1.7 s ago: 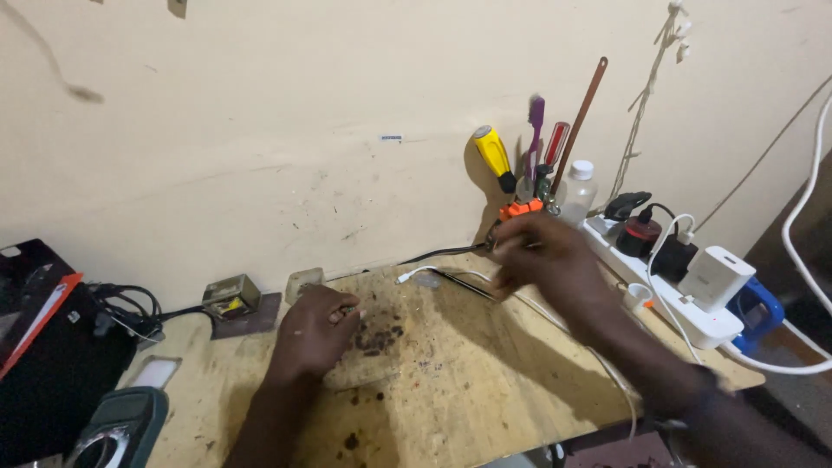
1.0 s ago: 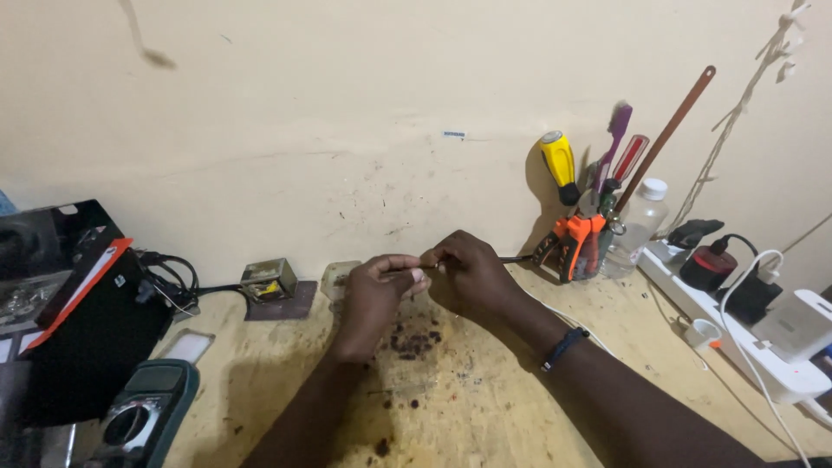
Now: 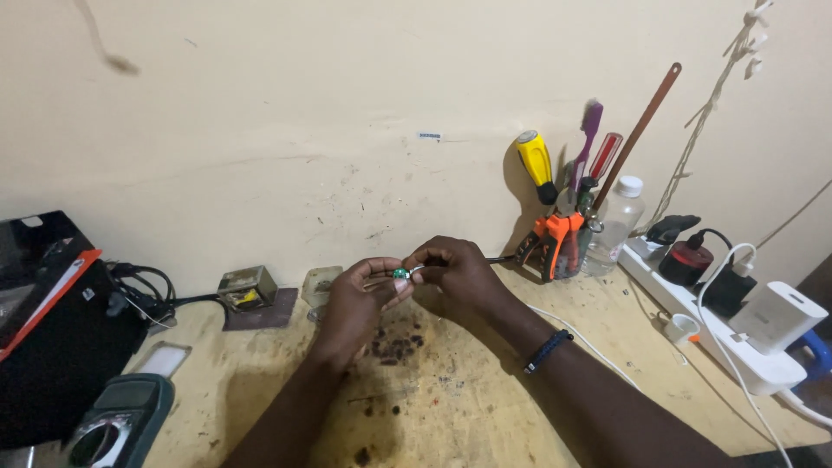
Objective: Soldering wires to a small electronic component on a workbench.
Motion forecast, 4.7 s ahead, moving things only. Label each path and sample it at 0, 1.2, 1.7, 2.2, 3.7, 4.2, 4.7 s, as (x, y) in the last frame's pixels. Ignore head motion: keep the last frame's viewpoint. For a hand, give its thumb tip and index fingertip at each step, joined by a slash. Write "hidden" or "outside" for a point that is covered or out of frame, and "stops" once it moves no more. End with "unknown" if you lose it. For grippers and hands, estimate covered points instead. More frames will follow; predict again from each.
white charging cable: (582, 341) (594, 337) (597, 341) (602, 342) hidden (559, 298) (559, 298)
right hand: (412, 279)/(409, 267) (419, 264)/(412, 256) (421, 269)/(417, 260) (416, 284)/(414, 273) (453, 268)/(447, 259) (422, 282)/(418, 269) (420, 276)/(419, 262)

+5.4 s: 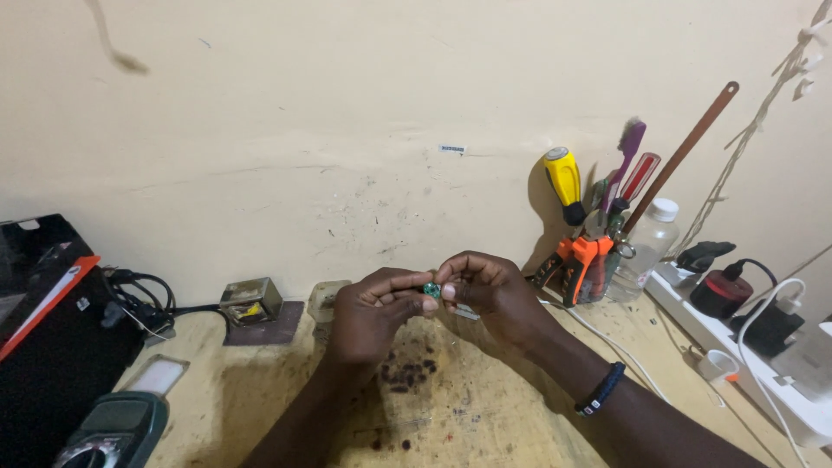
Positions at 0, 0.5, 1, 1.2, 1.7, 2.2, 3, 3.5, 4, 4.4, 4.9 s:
small green circuit board: (432, 290) (435, 292) (428, 284) hidden hidden hidden (399, 293) (402, 289) stops
black corded soldering iron: hidden hidden hidden hidden outside (58, 76) (494, 262) (508, 258) (498, 215) (481, 233) (491, 258)
left hand: (431, 299)/(431, 272) (440, 305)/(436, 274) (433, 300)/(427, 274) (423, 292)/(417, 279) (377, 283)/(358, 281) (399, 290)/(397, 281) (403, 305)/(403, 286) (405, 301)/(398, 280) stops
right hand: (442, 293)/(439, 280) (442, 293)/(439, 281) (447, 282)/(441, 266) (489, 244)/(482, 229) (0, 281)/outside (65, 93)/(87, 98) (473, 264)/(483, 263) (488, 254)/(494, 249) (482, 214)/(486, 201) (453, 218)/(469, 220) (468, 266)/(483, 251)

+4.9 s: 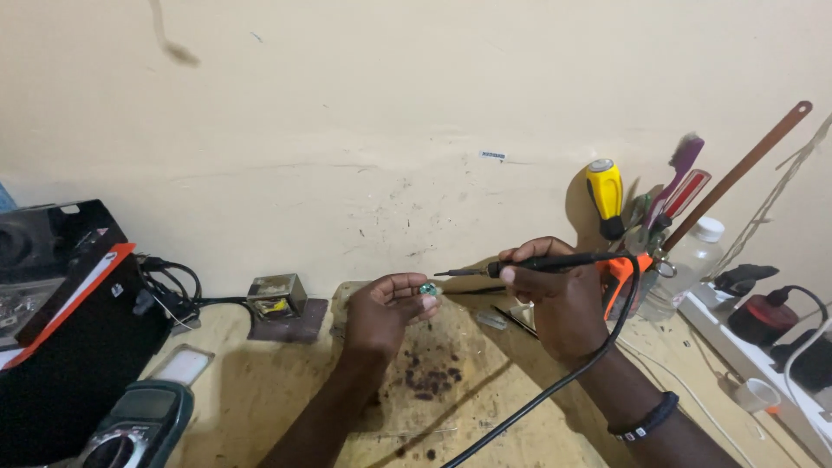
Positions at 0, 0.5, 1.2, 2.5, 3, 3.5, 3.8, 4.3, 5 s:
black corded soldering iron: (526, 265) (531, 272) (530, 276) (527, 278) (534, 275) (551, 264) (548, 266) stops
left hand: (432, 301)/(423, 280) (434, 302)/(425, 281) (437, 301)/(426, 282) (437, 302)/(428, 283) (438, 302)/(428, 280) (433, 297)/(433, 275) (430, 296)/(435, 275) (437, 300)/(438, 277) (450, 306)/(442, 280)
right hand: (502, 272)/(517, 258) (514, 279)/(528, 266) (521, 288)/(532, 273) (519, 291)/(529, 278) (525, 286)/(536, 276) (536, 266)/(547, 255) (530, 267)/(542, 257) stops

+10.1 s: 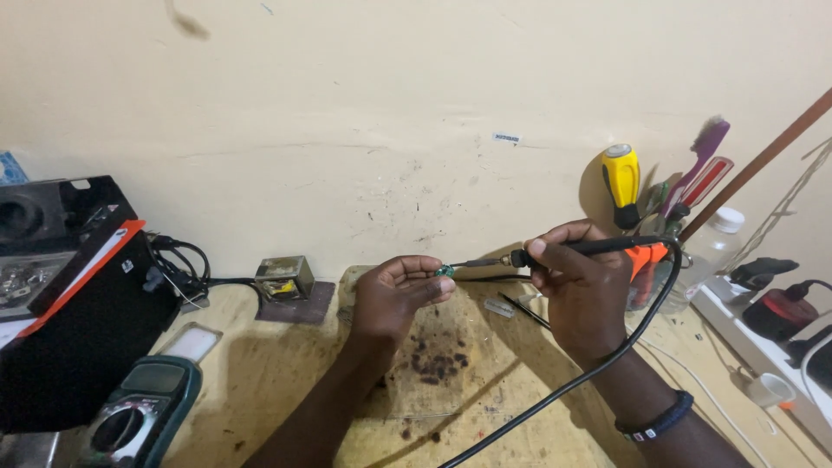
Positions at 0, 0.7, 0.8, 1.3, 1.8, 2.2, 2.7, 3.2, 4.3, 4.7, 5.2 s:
small green circuit board: (446, 270) (445, 269) (444, 268) (445, 271) (449, 275) (451, 277) (448, 277) (442, 276) hidden hidden (410, 263)
black corded soldering iron: (547, 254) (550, 250) (553, 247) (553, 247) (547, 256) (543, 259) (543, 257) (547, 256) outside outside outside
left hand: (451, 285)/(439, 267) (447, 281)/(439, 265) (447, 281)/(441, 265) (440, 278)/(442, 263) (435, 275)/(451, 264) (441, 277)/(456, 269) (438, 276)/(453, 268) (432, 274)/(446, 266) (329, 270)/(347, 262) (366, 277)/(394, 270) (400, 270)/(403, 257)
right hand: (535, 245)/(548, 241) (542, 240)/(553, 237) (545, 237)/(554, 234) (543, 236)/(555, 233) (521, 248)/(535, 245) (515, 251)/(528, 247) (516, 249)/(528, 244) (518, 248)/(533, 243) outside (174, 211)/(158, 191) (430, 271)/(420, 263)

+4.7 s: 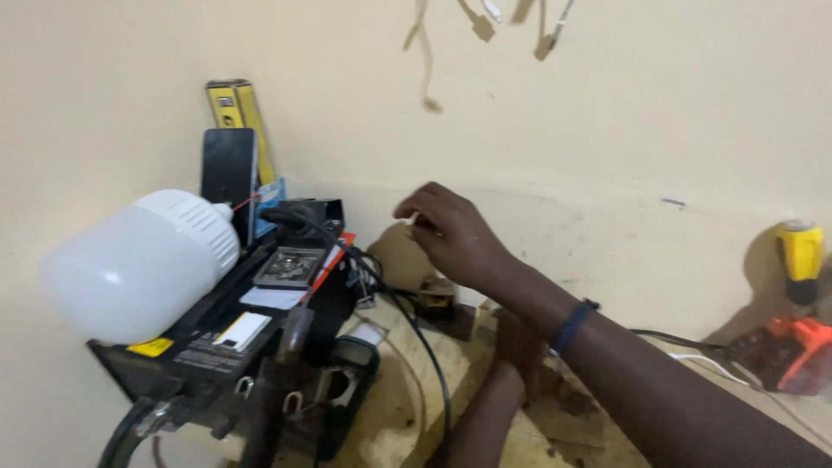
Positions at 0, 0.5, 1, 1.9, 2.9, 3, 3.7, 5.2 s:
small green circuit board: hidden (563, 300) (576, 310) (572, 315) (575, 343) (575, 337) (585, 317) (594, 323)
white charging cable: (709, 361) (709, 361) (709, 361) (709, 361) (678, 338) (677, 337) (624, 321) (633, 329)
left hand: (502, 308)/(526, 305) (555, 305)/(555, 294) (573, 317)/(572, 293) (574, 323)/(572, 308) (570, 333)/(577, 328) (568, 330)/(574, 322) (580, 316)/(577, 309) (594, 318)/(583, 316)
right hand: (406, 233)/(401, 218) (587, 310)/(575, 302) (589, 319)/(582, 304) (583, 323)/(583, 320) (674, 347)/(658, 348) (681, 352)/(660, 350) (602, 330)/(597, 316) (601, 345)/(597, 333)

